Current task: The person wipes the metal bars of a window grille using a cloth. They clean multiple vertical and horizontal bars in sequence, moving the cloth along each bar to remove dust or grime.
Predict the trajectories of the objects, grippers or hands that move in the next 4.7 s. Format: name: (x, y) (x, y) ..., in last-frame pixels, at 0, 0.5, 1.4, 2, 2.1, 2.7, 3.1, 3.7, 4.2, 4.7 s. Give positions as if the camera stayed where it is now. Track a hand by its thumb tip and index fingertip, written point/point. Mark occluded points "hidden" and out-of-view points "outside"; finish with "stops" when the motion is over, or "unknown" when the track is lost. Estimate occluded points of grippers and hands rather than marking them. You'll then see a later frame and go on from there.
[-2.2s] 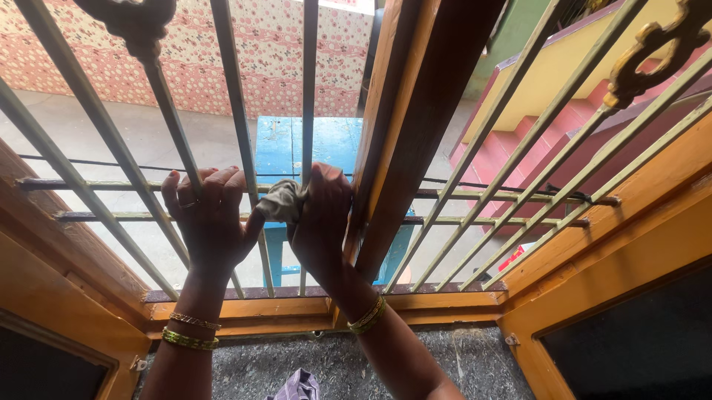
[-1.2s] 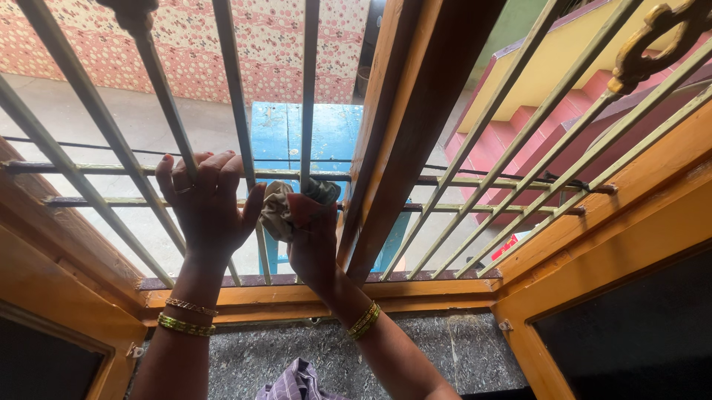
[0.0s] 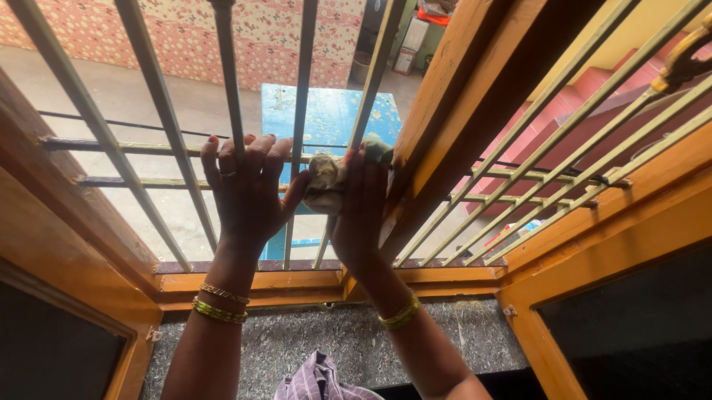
crumpled grey-green cloth: (329, 182) (322, 206) (328, 231) (277, 258) (272, 252) (242, 159) (252, 131) (240, 114) (227, 102) (227, 55)
left hand: (311, 171)/(283, 143) (307, 169)/(282, 143) (311, 196)/(282, 153) (283, 267)/(299, 264) (276, 264)/(292, 258) (255, 160)/(187, 126) (266, 132)/(260, 141) (258, 98)/(257, 106) (301, 142)/(224, 101) (233, 66)/(190, 33)
right hand: (333, 185)/(357, 152) (336, 210)/(350, 194) (344, 231)/(348, 205) (302, 296)/(306, 278) (301, 298)/(296, 277) (310, 161)/(356, 130) (311, 161)/(354, 137) stops

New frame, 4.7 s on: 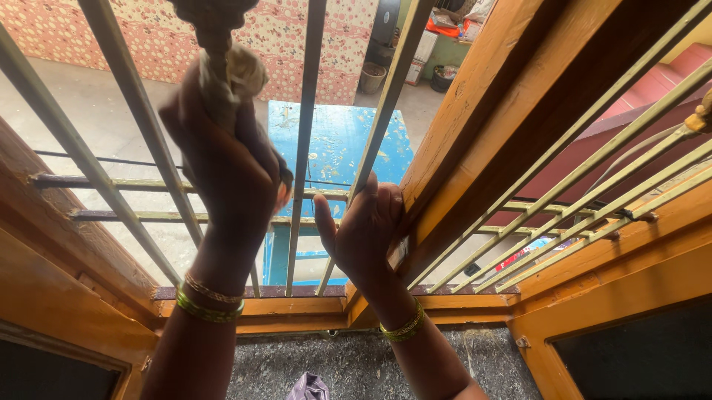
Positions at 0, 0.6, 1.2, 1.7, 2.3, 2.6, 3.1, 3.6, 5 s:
crumpled grey-green cloth: (236, 94) (248, 149) (249, 156) (246, 165) (240, 189) (234, 206) (299, 187) (292, 183) (287, 219)
left hand: (241, 105)/(197, 75) (236, 126)/(252, 122) (248, 153)/(225, 138) (251, 163)/(219, 150) (256, 192)/(225, 181) (242, 209)/(222, 209) (306, 195)/(286, 183) (293, 206)/(283, 190) (289, 222)/(286, 219)

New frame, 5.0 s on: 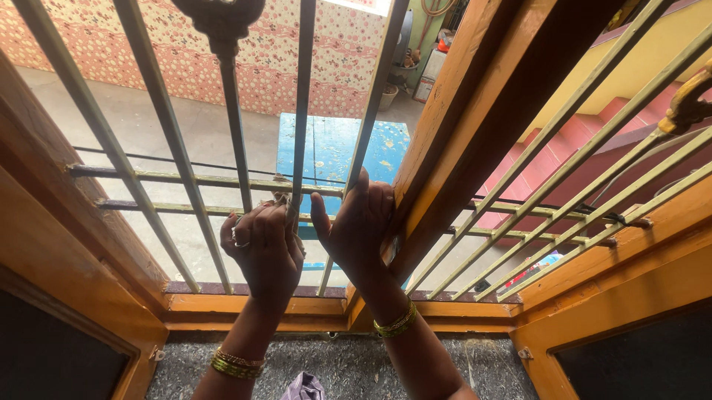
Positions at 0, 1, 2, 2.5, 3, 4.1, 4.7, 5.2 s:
crumpled grey-green cloth: (287, 213) (291, 249) (355, 60) (332, 90) (319, 162) (237, 195) (225, 178) (238, 195)
left hand: (289, 216)/(286, 214) (277, 231)/(283, 228) (342, 74)/(330, 24) (328, 101)/(290, 59) (309, 168)/(285, 124) (235, 203)/(193, 204) (230, 193)/(228, 180) (226, 209)/(223, 187)
right hand: (314, 194)/(360, 169) (315, 195)/(363, 169) (327, 204)/(352, 185) (309, 201)/(349, 166) (311, 203)/(351, 172) (313, 201)/(362, 166) (320, 201)/(362, 168) (322, 200)/(363, 169)

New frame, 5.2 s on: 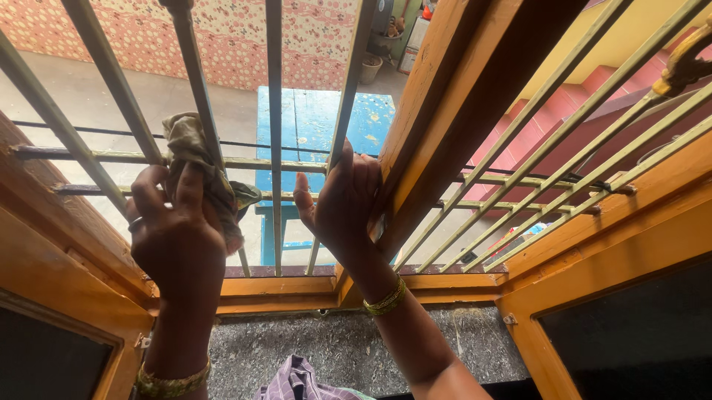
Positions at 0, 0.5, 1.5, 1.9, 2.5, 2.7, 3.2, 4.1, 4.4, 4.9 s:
crumpled grey-green cloth: (209, 172) (208, 170) (213, 173) (219, 195) (233, 230) (240, 241) (254, 267) (158, 163) (161, 171) (177, 205)
left hand: (198, 189)/(192, 164) (234, 212)/(200, 153) (241, 190)/(206, 186) (237, 204)/(209, 209) (242, 244)/(223, 247) (248, 255)/(225, 251) (240, 279)/(237, 274) (166, 171)/(98, 160) (179, 181)/(142, 178) (176, 211)/(150, 202)

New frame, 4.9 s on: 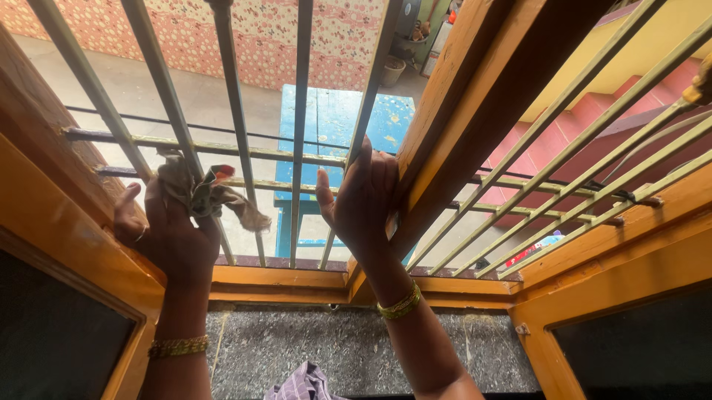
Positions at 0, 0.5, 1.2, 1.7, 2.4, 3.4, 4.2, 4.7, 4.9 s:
crumpled grey-green cloth: (200, 191) (184, 184) (185, 189) (113, 137) (121, 142) (135, 139) (124, 156) (146, 170) (154, 171)
left hand: (199, 197)/(175, 186) (192, 202)/(170, 205) (186, 198)/(185, 186) (148, 163)/(76, 147) (125, 169)/(104, 181) (146, 167)/(130, 160) (143, 175)/(68, 151) (147, 186)/(125, 171) (154, 188)/(132, 177)

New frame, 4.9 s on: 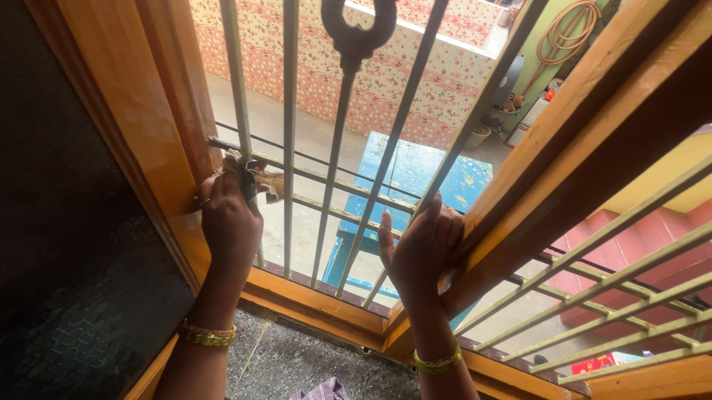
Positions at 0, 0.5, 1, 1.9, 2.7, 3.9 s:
crumpled grey-green cloth: (251, 178) (273, 170) (283, 184) (325, 206) (330, 203) (345, 165)
left hand: (247, 191)/(234, 178) (278, 192)/(256, 170) (288, 201)/(274, 179) (325, 219)/(317, 198) (335, 213)/(315, 196) (338, 162)/(321, 143)

